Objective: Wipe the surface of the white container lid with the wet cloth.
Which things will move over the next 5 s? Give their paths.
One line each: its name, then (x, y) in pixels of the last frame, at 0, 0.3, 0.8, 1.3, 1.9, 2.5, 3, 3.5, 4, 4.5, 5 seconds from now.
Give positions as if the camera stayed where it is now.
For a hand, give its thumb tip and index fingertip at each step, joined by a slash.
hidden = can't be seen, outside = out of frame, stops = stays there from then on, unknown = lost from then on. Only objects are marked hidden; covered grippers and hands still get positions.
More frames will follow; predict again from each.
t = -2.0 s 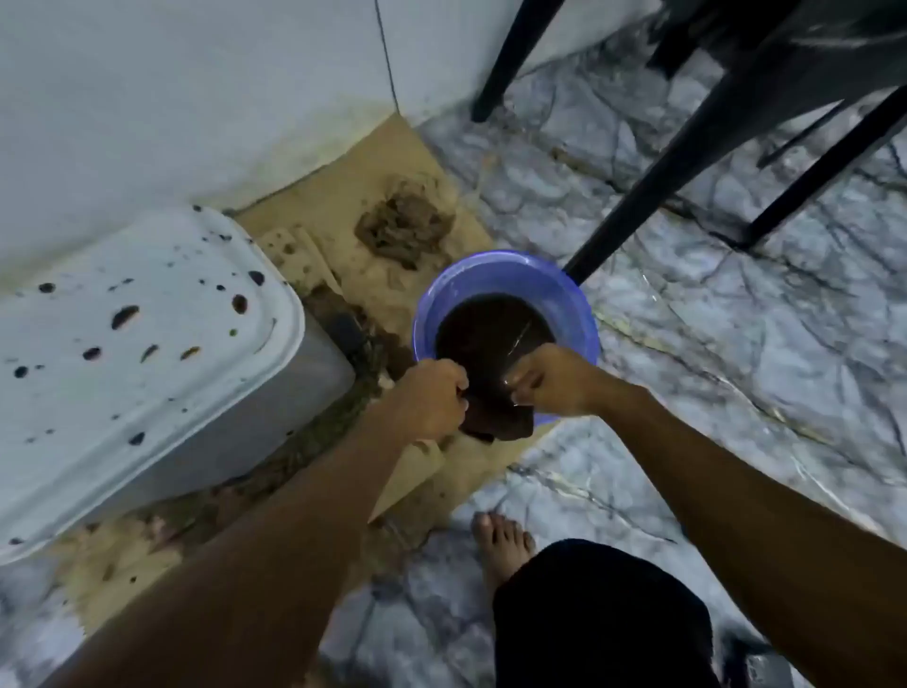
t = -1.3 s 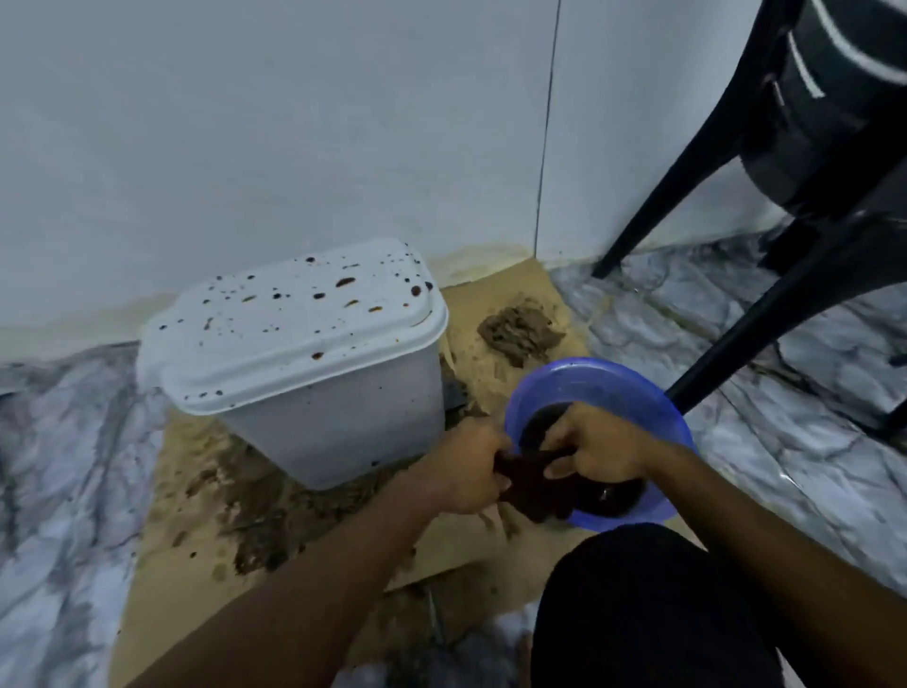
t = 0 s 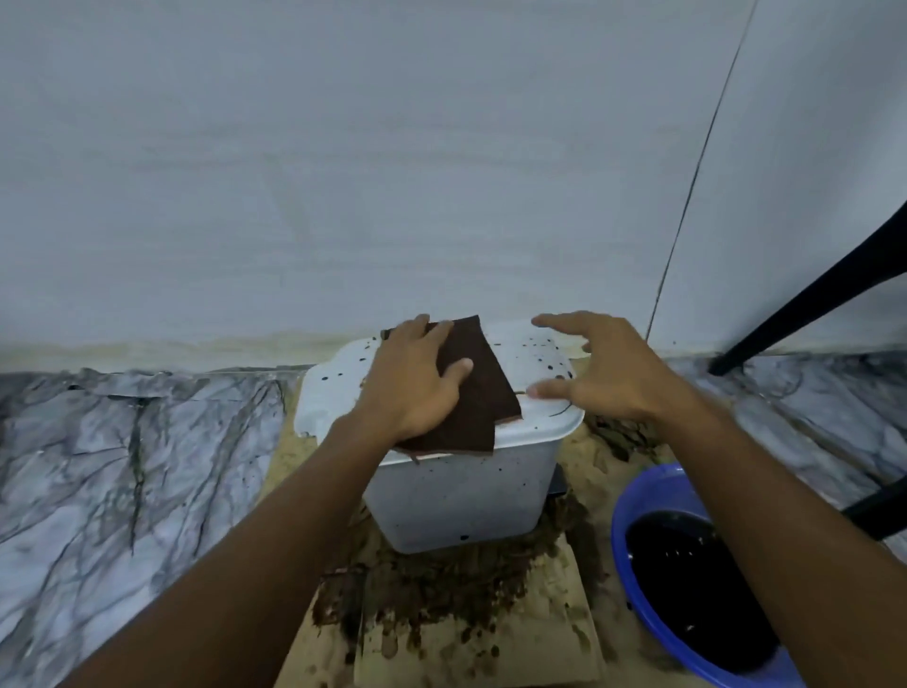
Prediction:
brown cloth: (453, 386) (460, 378) (407, 399) (477, 393) (469, 384) (440, 389) (356, 399) (364, 407) (386, 394) (453, 378) (473, 385)
left hand: (466, 355)/(445, 314) (494, 351)/(472, 313) (435, 378)/(419, 335) (510, 377)/(497, 332) (498, 362)/(485, 321) (463, 364)/(448, 323) (359, 369)/(325, 341) (384, 381)/(355, 345) (412, 366)/(393, 328) (484, 348)/(465, 312) (501, 360)/(485, 320)
right hand: (526, 387)/(533, 319) (530, 437)/(527, 346) (527, 438)/(520, 347) (524, 442)/(522, 350) (523, 439)/(517, 345) (498, 440)/(489, 356) (497, 443)/(487, 360) (496, 447)/(486, 362) (495, 442)/(484, 359) (543, 417)/(545, 335) (549, 433)/(563, 319)

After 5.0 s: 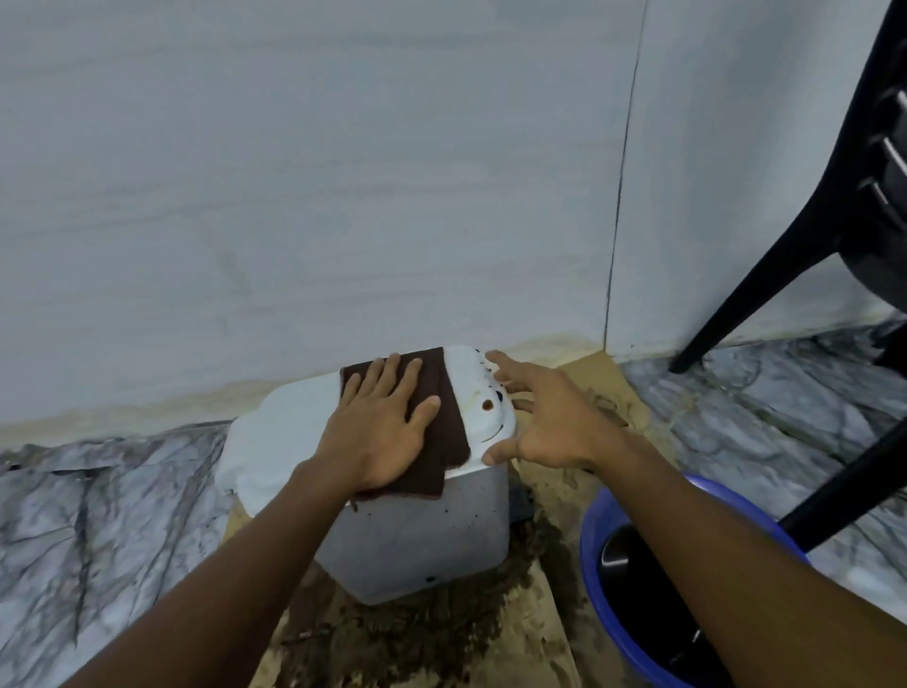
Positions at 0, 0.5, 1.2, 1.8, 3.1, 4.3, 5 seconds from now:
brown cloth: (405, 423) (420, 439) (389, 445) (458, 429) (308, 449) (324, 471) (349, 461)
left hand: (429, 394)/(413, 353) (451, 429)/(442, 375) (410, 436)/(408, 381) (492, 411)/(486, 361) (316, 413)/(307, 377) (334, 465)/(343, 409) (380, 452)/(372, 395)
right hand: (478, 467)/(486, 345) (475, 473)/(471, 380) (454, 412)/(462, 369) (524, 417)/(493, 362) (435, 435)/(432, 402) (415, 449)/(402, 408) (421, 441)/(406, 402)

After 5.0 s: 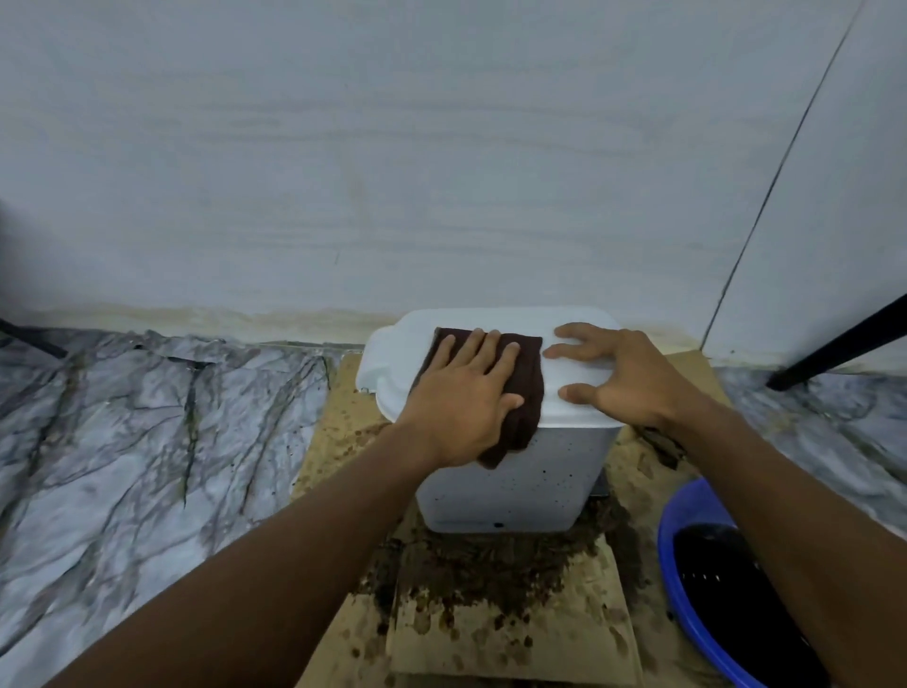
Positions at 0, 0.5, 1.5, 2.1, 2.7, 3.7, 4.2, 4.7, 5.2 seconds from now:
brown cloth: (482, 392) (415, 397) (462, 389) (526, 376) (425, 353) (530, 403) (550, 416) (539, 416) (517, 405)
white lidded pedal bin: (499, 416) (499, 416) (499, 416) (529, 405) (493, 401) (508, 418) stops
left hand: (516, 389)/(510, 335) (424, 390)/(432, 342) (490, 385)/(481, 341) (553, 377)/(548, 333) (434, 347)/(436, 307) (551, 414)/(557, 357) (588, 423)/(569, 359) (578, 425)/(551, 367) (556, 420)/(530, 360)
right hand: (555, 388)/(544, 349) (555, 390)/(543, 351) (555, 400)/(547, 348) (608, 401)/(604, 350) (509, 361)/(512, 322) (588, 383)/(576, 358) stops

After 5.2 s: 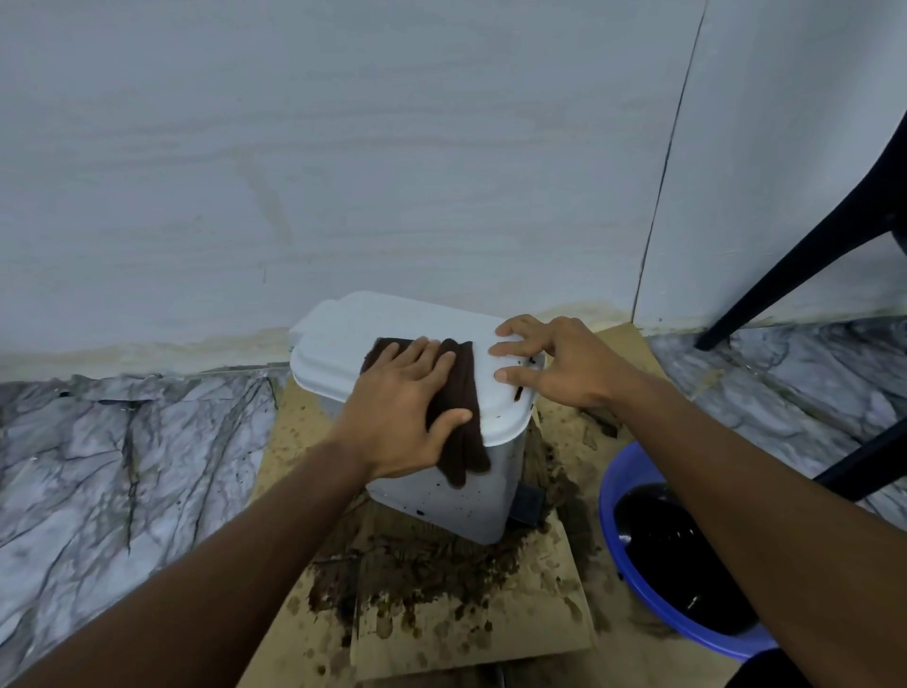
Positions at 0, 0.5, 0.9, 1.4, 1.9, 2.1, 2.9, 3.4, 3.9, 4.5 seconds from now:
brown cloth: (431, 400) (432, 410) (453, 405) (371, 383) (422, 397) (416, 393) (376, 325) (386, 376) (372, 433) (391, 428)
white lidded pedal bin: (422, 413) (422, 413) (422, 413) (419, 406) (446, 408) (449, 405) (426, 400) (425, 416) (402, 423) (409, 419)
left hand: (465, 409)/(442, 355) (463, 421)/(439, 357) (485, 406)/(465, 349) (385, 362)/(375, 332) (446, 381)/(439, 341) (437, 376)/(433, 334) (387, 294)/(395, 275) (414, 346)/(406, 308) (403, 431)/(409, 368) (436, 415)/(424, 360)
right hand: (498, 372)/(490, 351) (488, 378)/(481, 353) (491, 376)/(483, 355) (459, 370)/(455, 336) (492, 403)/(500, 353) (483, 404)/(494, 352) (410, 381)/(453, 341) (492, 374)/(476, 360) (453, 386)/(448, 368) (457, 378)/(442, 342)

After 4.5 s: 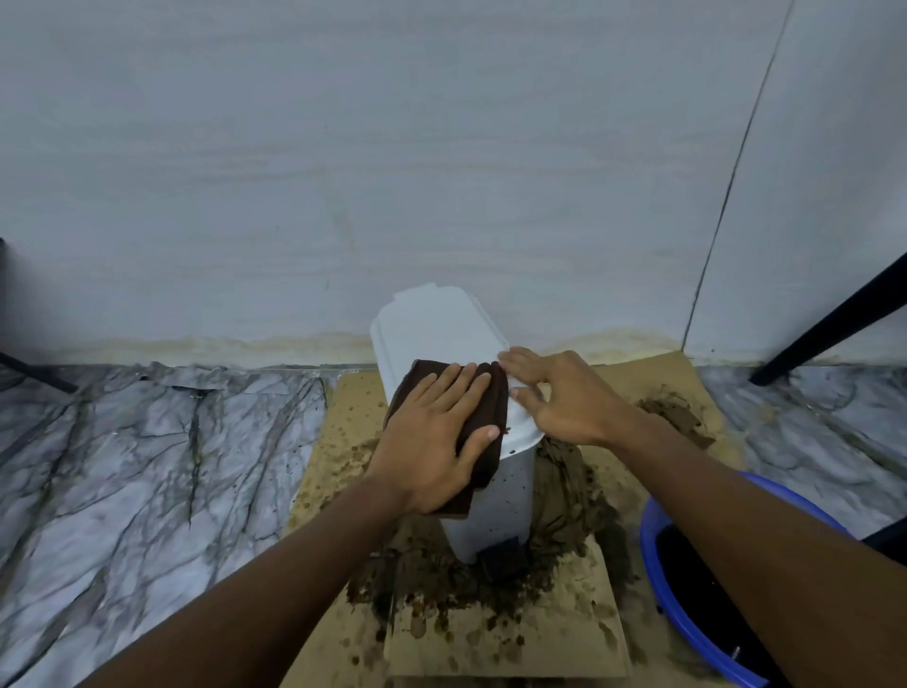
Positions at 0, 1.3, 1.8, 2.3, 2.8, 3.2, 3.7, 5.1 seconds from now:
brown cloth: (448, 430) (424, 404) (424, 437) (414, 435) (436, 435) (473, 436) (461, 439) (480, 436)
left hand: (492, 421)/(482, 369) (439, 401)/(452, 350) (439, 435)/(443, 379) (425, 435)/(430, 376) (459, 440)/(462, 379) (511, 464)/(502, 393) (500, 440)/(483, 376) (526, 434)/(504, 374)
right hand: (512, 388)/(498, 354) (483, 395)/(493, 362) (500, 416)/(494, 371) (498, 413)/(489, 375) (506, 416)/(496, 376) (522, 413)/(508, 374) (516, 415)/(503, 371) (518, 401)/(505, 370)

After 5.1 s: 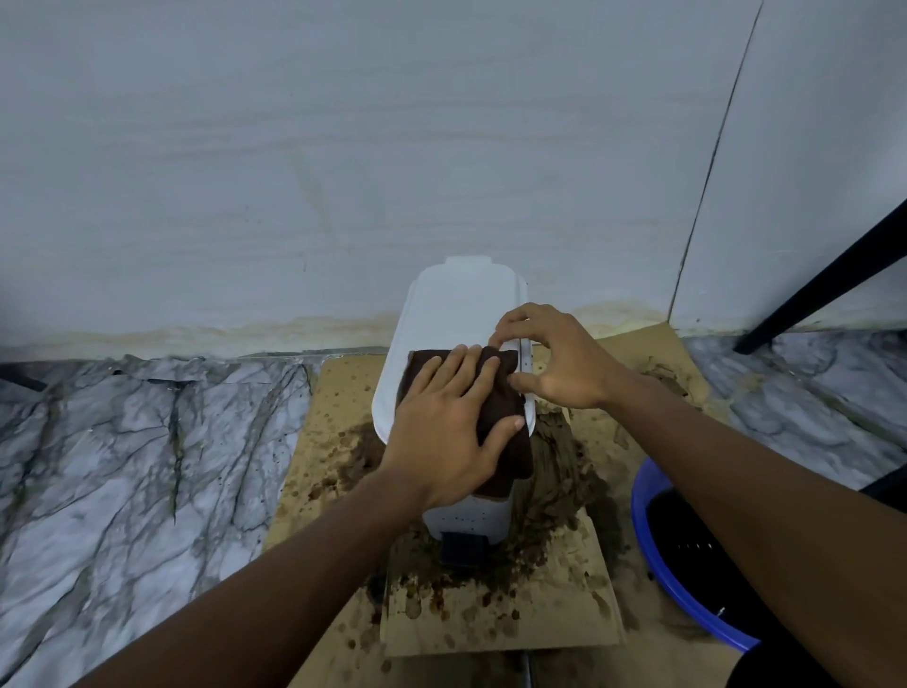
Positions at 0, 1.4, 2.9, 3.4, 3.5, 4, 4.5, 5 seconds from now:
brown cloth: (468, 416) (427, 412) (402, 364) (361, 385) (362, 385) (374, 408) (360, 359) (349, 357)
white lidded pedal bin: (459, 407) (460, 403) (438, 374) (409, 378) (406, 380) (444, 381) (453, 373) (446, 366)
left hand: (515, 412)/(490, 351) (470, 419)/(451, 349) (435, 384)/(439, 329) (394, 400)/(397, 349) (396, 401)/(399, 350) (394, 439)/(405, 383) (368, 345)/(380, 314) (349, 347)/(367, 306)
right hand: (505, 378)/(491, 346) (479, 339)/(476, 310) (459, 296)/(465, 272) (406, 294)/(401, 264) (408, 293)/(400, 266) (462, 311)/(464, 271) (461, 284)/(476, 257) (472, 296)/(484, 265)

